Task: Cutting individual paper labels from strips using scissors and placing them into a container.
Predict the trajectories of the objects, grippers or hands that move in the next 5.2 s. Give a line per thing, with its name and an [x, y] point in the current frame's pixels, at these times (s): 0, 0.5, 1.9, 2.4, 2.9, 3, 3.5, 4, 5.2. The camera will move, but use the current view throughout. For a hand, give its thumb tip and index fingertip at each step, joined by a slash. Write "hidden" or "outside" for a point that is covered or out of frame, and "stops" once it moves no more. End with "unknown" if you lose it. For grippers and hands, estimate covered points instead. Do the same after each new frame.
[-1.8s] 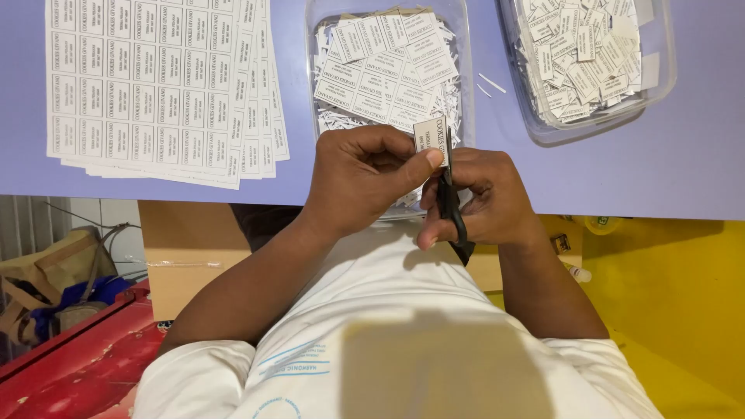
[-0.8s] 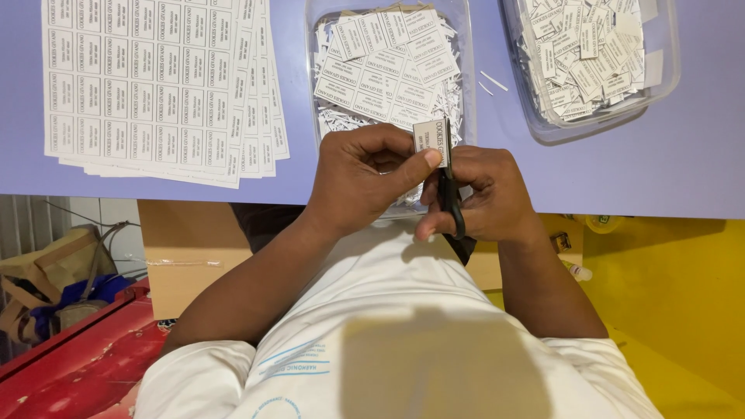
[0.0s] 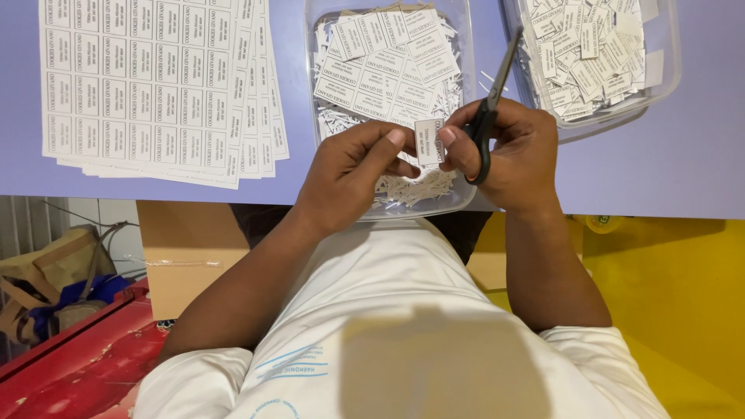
black-handled scissors: [487, 114] [618, 60] [441, 71] [447, 70] [505, 57] [509, 56] [523, 70] [453, 134] [451, 128]
small printed paper label: [430, 142] [569, 56] hidden hidden hidden hidden hidden hidden hidden
printed paper label strip: [370, 34] [370, 34] [388, 40] [402, 59] [430, 55] [431, 55] [433, 55] [430, 43] [428, 65]
left hand: [394, 134]/[418, 142] [380, 95]/[381, 91] [382, 75]/[367, 47] [385, 59]/[385, 48] [410, 72]/[407, 32] [416, 71]/[411, 31] [431, 64]/[424, 48] [431, 66]/[414, 55] [426, 85]/[413, 75]
right hand: [440, 132]/[449, 129] [586, 48]/[588, 52] [420, 76]/[427, 71] [423, 72]/[434, 46] [456, 72]/[466, 79] [458, 74]/[475, 83] [464, 84]/[474, 82] [408, 178]/[423, 140] [404, 165]/[425, 141]

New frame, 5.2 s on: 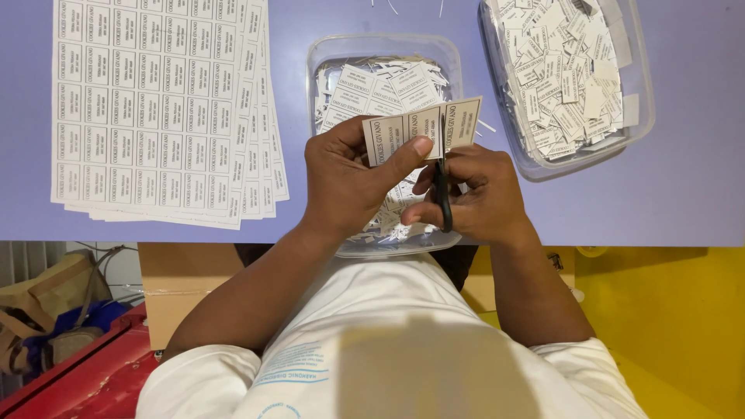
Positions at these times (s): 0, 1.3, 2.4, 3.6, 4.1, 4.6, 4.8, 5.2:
black-handled scissors: [442, 180] [415, 189] [426, 183] [422, 189] [477, 157] [484, 144] [478, 151] [459, 185]
printed paper label strip: [419, 132] [374, 107] [410, 132] [398, 133] [401, 147] [436, 137] [438, 133] [441, 104]
left hand: [418, 146]/[406, 134] [352, 115]/[375, 111] [391, 139]/[410, 151] [390, 135]/[402, 119] [401, 156]/[420, 120] [425, 140]/[427, 120] [427, 141]/[426, 137] [443, 124]/[435, 108]
right hand: [399, 216]/[418, 192] [389, 238]/[401, 204] [398, 224]/[413, 200] [396, 226]/[417, 218] [431, 180]/[441, 155] [435, 161]/[443, 159] [429, 170]/[438, 166] [413, 233]/[428, 192]

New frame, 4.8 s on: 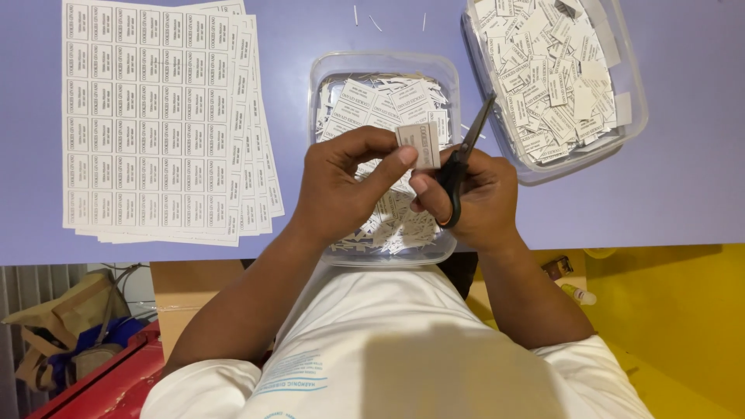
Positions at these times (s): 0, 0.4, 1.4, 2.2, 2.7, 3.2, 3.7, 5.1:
black-handled scissors: [461, 161] [441, 196] [438, 209] [434, 202] [427, 195] [421, 191] [421, 199] [426, 200]
printed paper label strip: [419, 145] [414, 119] [420, 150] [415, 164] [407, 159] [402, 158] [390, 137] [401, 139]
left hand: [407, 155]/[406, 151] [416, 139]/[409, 123] [419, 170]/[410, 153] [414, 179]/[409, 159] [406, 177]/[398, 155] [400, 178]/[394, 154] [390, 159]/[381, 145] [397, 162]/[387, 147]
right hand: [413, 182]/[423, 177] [398, 245]/[412, 204] [402, 256]/[419, 230] [395, 251]/[416, 228] [393, 242]/[410, 218] [389, 235]/[405, 212] [394, 260]/[398, 215] [396, 260]/[405, 215]

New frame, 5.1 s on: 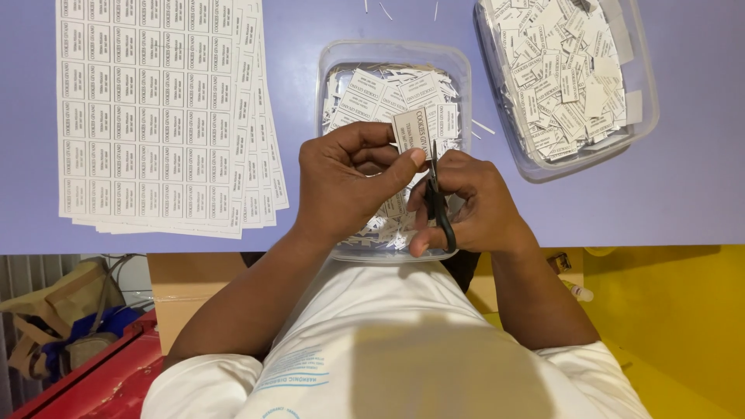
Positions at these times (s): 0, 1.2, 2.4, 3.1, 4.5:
black-handled scissors: [436, 196] [442, 193] [452, 177] [441, 193] [436, 190]
left hand: [407, 157]/[396, 140] [413, 166]/[406, 148] [409, 139]/[408, 143] [410, 154]/[393, 149] [408, 152]/[402, 133]
right hand: [404, 257]/[413, 211] [405, 252]/[427, 217] [412, 209]/[424, 194] [403, 239]/[414, 209] [402, 235]/[417, 211]

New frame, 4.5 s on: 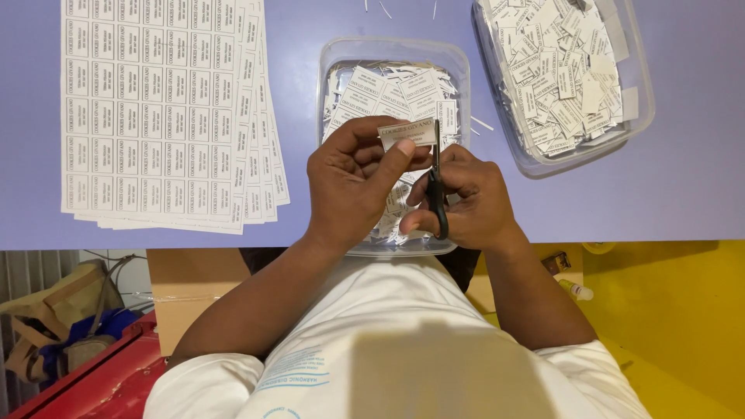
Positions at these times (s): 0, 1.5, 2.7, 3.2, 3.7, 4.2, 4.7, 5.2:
black-handled scissors: [436, 183] [443, 185] [446, 188] [448, 184] [442, 178] [483, 135] [493, 129] [479, 132]
printed paper label strip: [409, 135] [420, 121] [427, 140] [431, 149] [415, 128] [426, 127] [416, 129] [419, 146]
left hand: [409, 143]/[403, 125] [418, 143]/[407, 128] [421, 151]/[419, 153] [427, 157]/[426, 164] [416, 135]/[417, 143] [410, 137]/[422, 136] [403, 142]/[410, 143] [428, 155]/[424, 145]
right hand: [403, 228]/[417, 205] [411, 237]/[423, 205] [410, 240]/[425, 207] [411, 235]/[426, 206] [408, 234]/[419, 202] [436, 151]/[439, 150] [443, 152]/[451, 140] [429, 156]/[440, 157]

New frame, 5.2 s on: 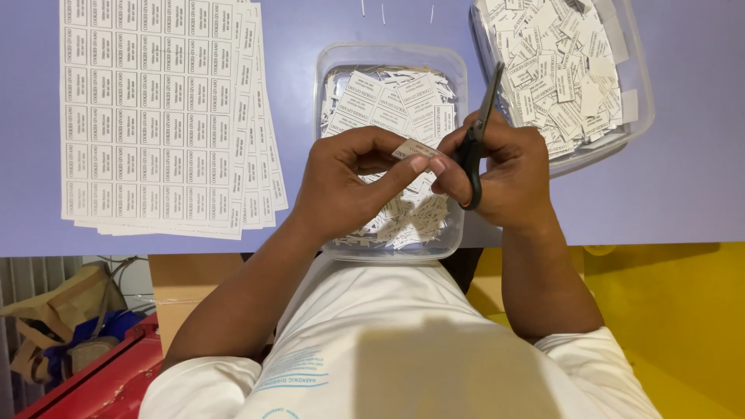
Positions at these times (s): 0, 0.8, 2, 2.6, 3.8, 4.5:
black-handled scissors: [476, 137] [432, 188] [435, 193] [439, 191] [482, 148] [454, 175]
printed paper label strip: [416, 152] [408, 133] [410, 145] [414, 152] [431, 165] [406, 130]
left hand: [424, 162]/[420, 151] [415, 141]/[402, 148] [407, 154]/[399, 159] [424, 158]/[413, 165] [422, 180]/[426, 164] [405, 150]/[404, 154]
right hand: [425, 162]/[437, 163] [392, 239]/[407, 206] [403, 251]/[414, 217] [402, 249]/[414, 213] [428, 168]/[439, 165] [415, 231]/[421, 190]

